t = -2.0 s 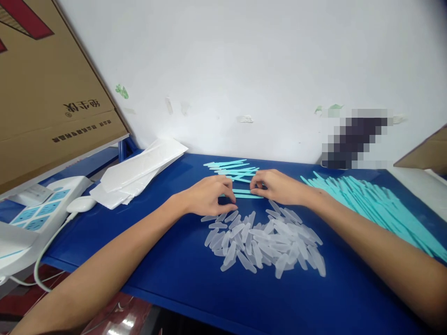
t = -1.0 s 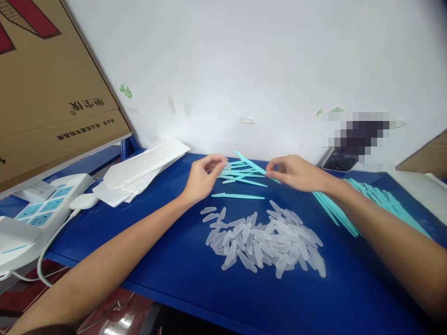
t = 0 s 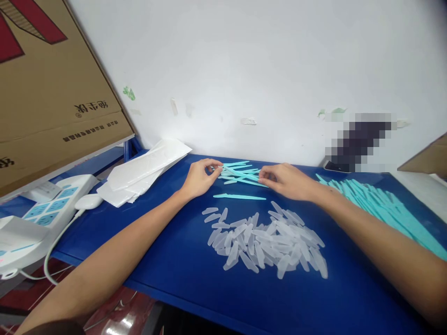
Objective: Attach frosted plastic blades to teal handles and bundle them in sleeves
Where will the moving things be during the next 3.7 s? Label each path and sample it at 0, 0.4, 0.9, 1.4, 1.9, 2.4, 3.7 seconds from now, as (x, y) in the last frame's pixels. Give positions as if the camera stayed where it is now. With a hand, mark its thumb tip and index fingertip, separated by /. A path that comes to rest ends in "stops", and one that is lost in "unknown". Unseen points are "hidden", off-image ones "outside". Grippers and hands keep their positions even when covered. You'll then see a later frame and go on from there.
teal plastic handle: (240, 196) (240, 196) (243, 195) (243, 171) (243, 170) (243, 171) hidden
frosted plastic blade: (223, 215) (222, 216) (224, 168) (219, 166) (222, 165) (222, 166) hidden
left hand: (223, 168)/(223, 170) (231, 216)/(216, 213) (229, 173)/(225, 176) (221, 164)/(218, 165) (225, 168)/(223, 165) (225, 168)/(222, 166) (210, 160)/(211, 166)
right hand: (260, 181)/(262, 185) (253, 184)/(258, 181) (254, 195)/(261, 197) (262, 177)/(265, 180) (263, 175)/(264, 180) (264, 175)/(265, 179) (254, 187)/(252, 176)

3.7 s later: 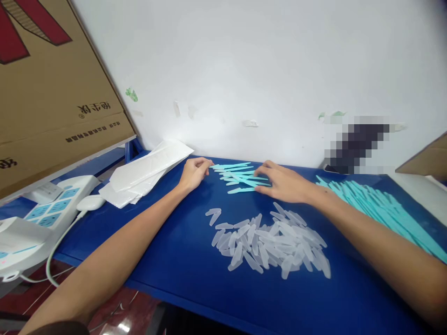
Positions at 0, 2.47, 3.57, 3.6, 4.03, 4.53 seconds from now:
bundle of teal handles with blades: (241, 177) (285, 159) hidden hidden hidden hidden
long white sleeve: (151, 166) (52, 37) (299, 168) (322, 171) outside outside
left hand: (213, 161)/(214, 167) (109, 77)/(109, 74) (250, 159)/(272, 143) (255, 158)/(276, 141) (435, 276)/outside unknown
right hand: (257, 188)/(255, 177) (261, 168)/(267, 175) unknown

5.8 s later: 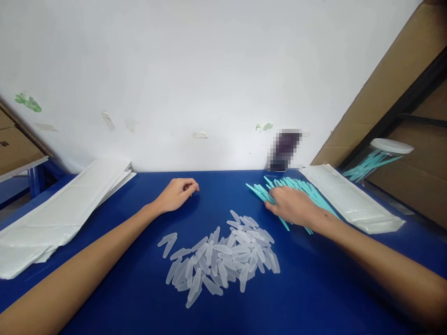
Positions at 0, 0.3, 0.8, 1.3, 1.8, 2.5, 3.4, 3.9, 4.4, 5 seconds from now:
bunch of teal handles: (261, 195) (230, 193) (215, 199) (218, 200) (211, 201) (214, 204) (214, 206) stops
left hand: (198, 186)/(198, 194) (191, 174)/(193, 183) (187, 178)/(183, 191) (204, 202)/(209, 198) (199, 206)/(205, 196) (201, 212)/(211, 212) (201, 212)/(211, 201) (201, 210)/(209, 198) (204, 210)/(209, 192) (203, 209)/(209, 197)
right hand: (266, 201)/(276, 207) (233, 199)/(237, 199) (218, 185)/(224, 190) (229, 178)/(231, 186) (217, 200)/(216, 193) (218, 196)/(224, 196) (219, 200)/(221, 194) (220, 195)/(223, 195) (222, 195)/(224, 196) (222, 192)/(224, 192)

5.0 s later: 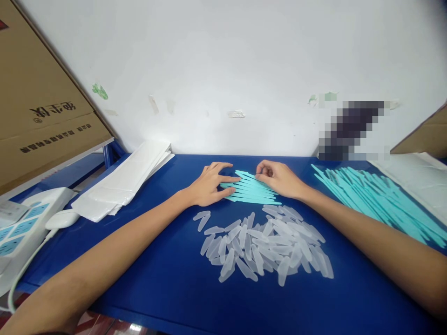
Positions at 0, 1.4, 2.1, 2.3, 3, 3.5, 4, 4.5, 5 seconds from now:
teal plastic handle: hidden (250, 175) (265, 172) (265, 168) (258, 160) (242, 167) (243, 166) (251, 170) (251, 170)
frosted plastic blade: hidden hidden (247, 215) (248, 213) (213, 161) (218, 167) (221, 165) (239, 167) (239, 167)
frosted plastic blade: hidden hidden hidden hidden (202, 215) (202, 215) (202, 215) (200, 215) (206, 186)
left hand: (236, 190)/(242, 180) (239, 199)/(236, 205) (242, 211)/(242, 208) (244, 216)/(245, 206) (220, 164)/(215, 155) (220, 161)/(216, 167) (224, 165)/(222, 169) (207, 214)/(205, 208) (209, 185)/(214, 184)
right hand: (257, 176)/(258, 177) (255, 177)/(256, 179) (275, 175)/(275, 180) (271, 172)/(272, 176) (263, 164)/(258, 165) (256, 171)/(248, 169) (252, 170)/(246, 169) (258, 172)/(260, 168) (258, 182)/(259, 181)

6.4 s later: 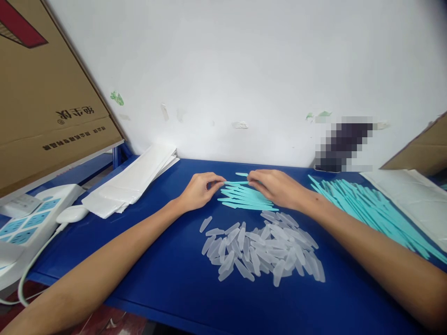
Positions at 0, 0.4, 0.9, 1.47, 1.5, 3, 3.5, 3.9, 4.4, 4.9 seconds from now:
teal plastic handle: (244, 183) (253, 179) (251, 180) (251, 180) (251, 180) hidden hidden hidden hidden hidden
frosted plastic blade: (225, 182) (239, 174) (240, 176) (240, 176) (240, 176) hidden hidden hidden hidden hidden
teal plastic handle: hidden hidden (250, 188) (252, 187) (252, 186) (242, 176) (252, 180) hidden hidden hidden
frosted plastic blade: hidden hidden (243, 226) (248, 216) (236, 200) (222, 174) (238, 176) hidden hidden hidden
teal plastic handle: hidden hidden hidden hidden hidden hidden hidden hidden (251, 190) (250, 178)
frosted plastic blade: hidden hidden hidden hidden hidden hidden hidden hidden (243, 215) (227, 175)
left hand: (223, 183)/(226, 183) (240, 212)/(243, 211) (242, 225)/(251, 227) (245, 213)/(245, 212) (244, 206)/(246, 205) (223, 176)/(220, 174) (234, 189)/(238, 186) (262, 244)/(279, 223) (241, 217)/(246, 218) (226, 177)/(229, 177)
right hand: (251, 182)/(253, 187) (259, 181)/(261, 183) (256, 190)/(259, 193) (262, 193)/(264, 195) (263, 193)/(265, 195) (253, 178)/(246, 180) (261, 177)/(260, 182) (259, 176)/(266, 174) (261, 195)/(265, 198) (265, 188)/(266, 190)

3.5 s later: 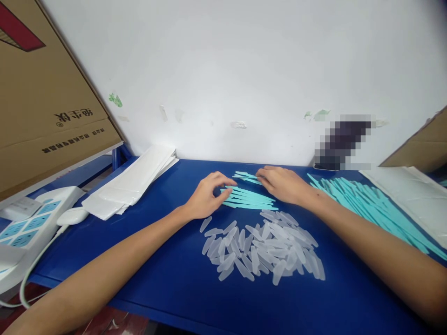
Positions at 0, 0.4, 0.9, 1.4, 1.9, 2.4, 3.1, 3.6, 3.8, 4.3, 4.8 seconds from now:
teal plastic handle: hidden hidden (251, 190) (250, 178) (244, 178) (247, 183) (247, 182) hidden hidden hidden hidden
frosted plastic blade: hidden hidden (243, 215) (226, 175) (225, 176) (234, 182) (234, 180) hidden hidden hidden hidden
teal plastic handle: hidden hidden hidden hidden hidden hidden (245, 194) (255, 189) (258, 185) (247, 177) (243, 180)
frosted plastic blade: hidden hidden hidden hidden hidden hidden hidden (242, 219) (243, 218) (209, 166) (217, 172)
left hand: (233, 189)/(238, 186) (262, 243)/(278, 222) (241, 216)/(246, 218) (226, 177)/(229, 177) (221, 175)/(226, 176) (229, 183)/(232, 182) (242, 219)/(257, 224) (241, 220)/(242, 216) (241, 219)/(239, 216) (216, 170)/(212, 164) (217, 168)/(216, 169)
right hand: (260, 176)/(260, 182) (258, 176)/(266, 173) (260, 195)/(264, 198) (264, 188)/(265, 189) (259, 181)/(256, 184) (256, 185)/(257, 188) (253, 196)/(256, 198) (265, 195)/(268, 198) (264, 190)/(268, 193) (260, 187)/(259, 187) (258, 185)/(256, 188)

